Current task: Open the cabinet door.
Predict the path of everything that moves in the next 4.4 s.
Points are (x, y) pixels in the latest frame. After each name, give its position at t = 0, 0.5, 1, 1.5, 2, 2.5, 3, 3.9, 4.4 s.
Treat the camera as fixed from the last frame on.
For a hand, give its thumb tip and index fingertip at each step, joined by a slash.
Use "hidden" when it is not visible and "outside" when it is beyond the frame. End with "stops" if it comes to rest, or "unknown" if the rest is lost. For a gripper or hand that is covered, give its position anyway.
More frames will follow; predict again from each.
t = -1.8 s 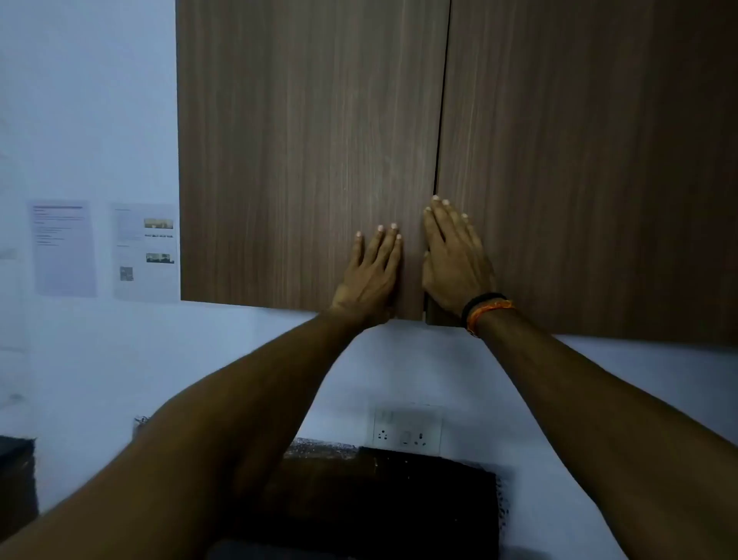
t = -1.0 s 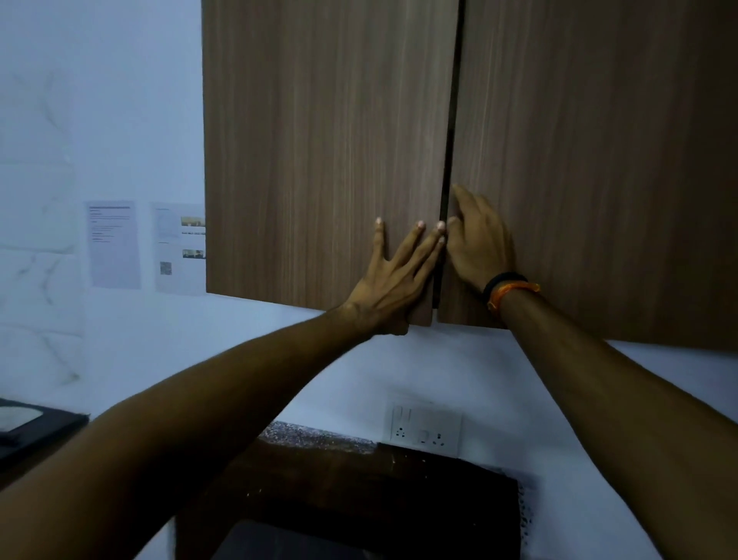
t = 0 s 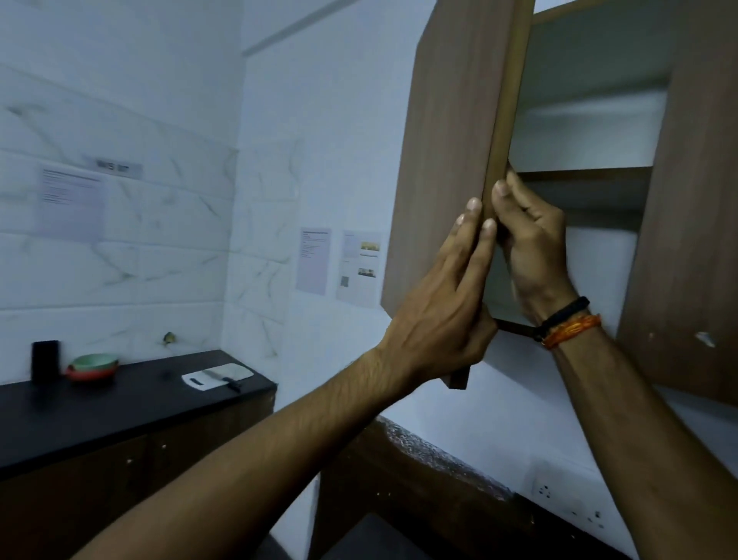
wooden cabinet door with white inside: (452, 173) (374, 135) (318, 147) (309, 160) (393, 235) stops
wooden cabinet door with white inside: (690, 202) (690, 202) (690, 202) (690, 202) (690, 202) (690, 202) (690, 202) outside outside
left hand: (478, 303)/(478, 226) (327, 270)/(340, 201) (227, 270)/(233, 215) (226, 279)/(227, 220) (353, 310)/(360, 272) (561, 361)/(565, 317) (659, 346)/(637, 284) (660, 319)/(658, 307) outside
right hand: (494, 190)/(497, 172) (356, 191)/(363, 148) (270, 236)/(263, 196) (269, 252)/(264, 201) (396, 261)/(393, 256) (635, 285)/(633, 267) (707, 300)/(717, 239) (668, 248)/outside outside

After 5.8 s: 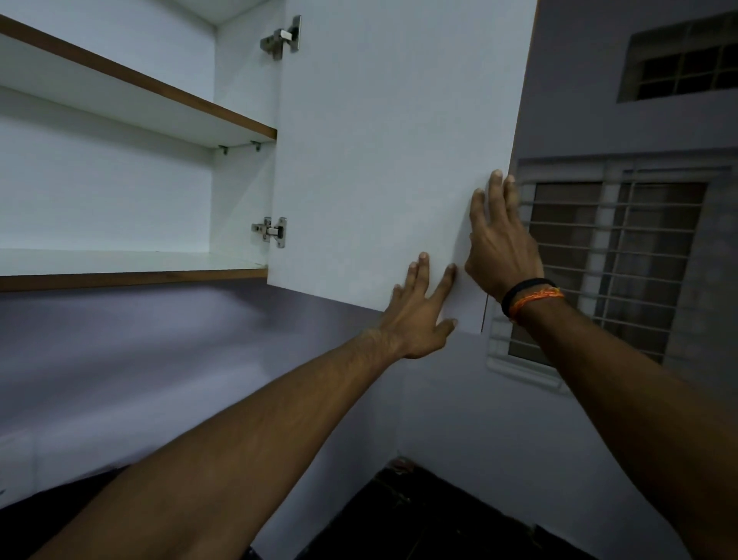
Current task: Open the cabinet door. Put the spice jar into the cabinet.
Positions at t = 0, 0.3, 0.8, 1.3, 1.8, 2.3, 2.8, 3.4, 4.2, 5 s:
wooden cabinet door with white inside: (398, 144) (394, 163) (395, 178) (394, 200) (394, 200) hidden hidden hidden hidden hidden
left hand: (455, 320)/(448, 264) (443, 333)/(444, 268) (428, 323)/(426, 273) (281, 344)/(278, 294) (48, 413)/(36, 352) outside outside unknown
right hand: (494, 242)/(485, 189) (455, 255)/(475, 193) (433, 258)/(452, 204) (329, 293)/(326, 259) (122, 357)/(121, 318) outside outside outside outside outside

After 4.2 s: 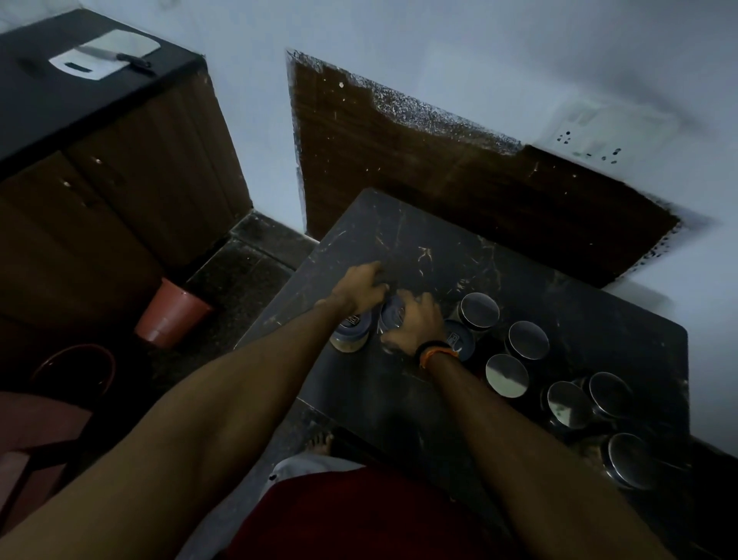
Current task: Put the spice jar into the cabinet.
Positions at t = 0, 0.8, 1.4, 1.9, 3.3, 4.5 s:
gray-lidded black pepper jar: (394, 321) (449, 230) (508, 147) outside outside outside
left hand: (385, 284)/(387, 271) (427, 223)/(444, 233) (500, 176)/(493, 137) outside outside outside
right hand: (385, 338)/(401, 295) (471, 236)/(480, 191) (568, 97)/(553, 91) outside outside outside

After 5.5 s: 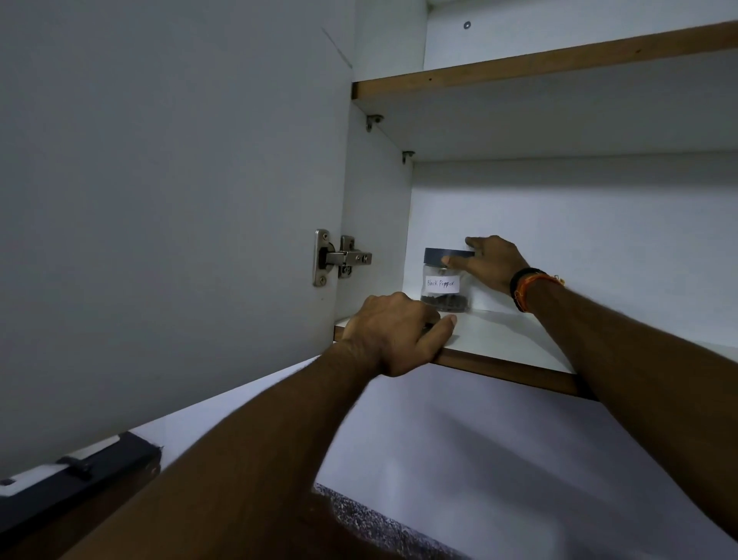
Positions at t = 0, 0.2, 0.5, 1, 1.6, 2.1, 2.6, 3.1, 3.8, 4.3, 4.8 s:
left hand: (450, 314)/(422, 341) (448, 315)/(422, 341) (447, 318)/(424, 341) (467, 379)/(457, 352) outside outside outside outside outside outside outside
right hand: (445, 258)/(468, 242) (450, 260)/(468, 243) (457, 280)/(464, 259) (522, 399)/(511, 369) outside outside outside outside outside outside outside

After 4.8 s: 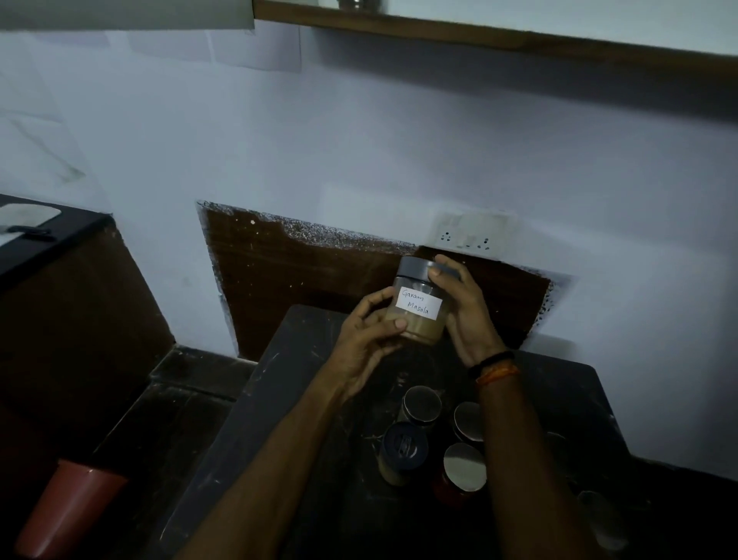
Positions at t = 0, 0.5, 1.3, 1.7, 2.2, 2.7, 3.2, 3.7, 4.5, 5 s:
gray-lidded garam masala jar: (422, 300) (451, 162) outside outside outside outside outside outside outside outside
left hand: (406, 324)/(399, 293) (427, 193)/(419, 155) outside (420, 15)/(398, 39) (418, 19)/(415, 14) (416, 19)/(413, 14) (416, 20)/(411, 13) (415, 21)/(411, 14) (420, 14)/(412, 22) (433, 139)/(443, 79)
right hand: (429, 276)/(433, 260) (466, 122)/(469, 117) outside outside outside outside outside outside outside (487, 142)/(478, 119)

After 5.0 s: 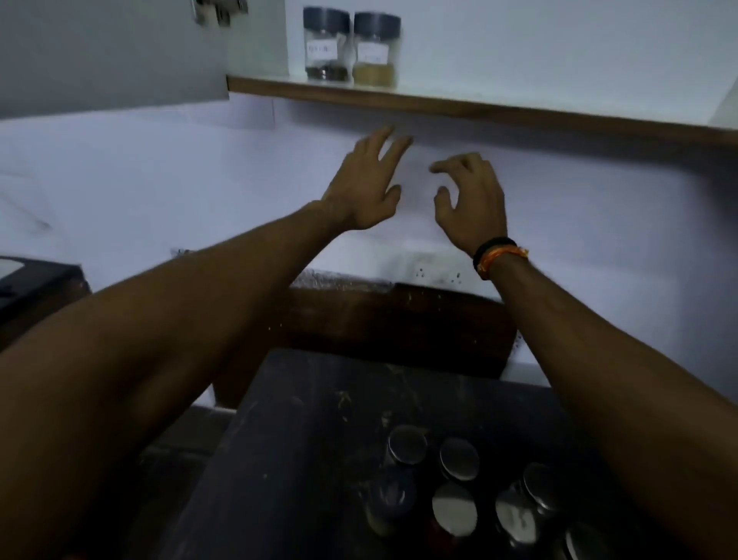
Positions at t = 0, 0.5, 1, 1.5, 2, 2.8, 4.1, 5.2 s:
gray-lidded coriander powder jar: (390, 501) (390, 501) (390, 501) (382, 494) (379, 487) (411, 419) (487, 183) (510, 14)
left hand: (397, 193)/(403, 141) (385, 406)/(392, 371) (366, 480)/(375, 457) (352, 486)/(364, 464) (341, 473)/(354, 480) (387, 445)/(386, 412) (461, 214)/(452, 192) (422, 97)/(415, 99)
right hand: (447, 195)/(437, 175) (418, 397)/(412, 384) (377, 496)/(392, 480) (361, 511)/(398, 473) (375, 488)/(397, 450) (419, 407)/(431, 391) (498, 138)/(493, 140) outside

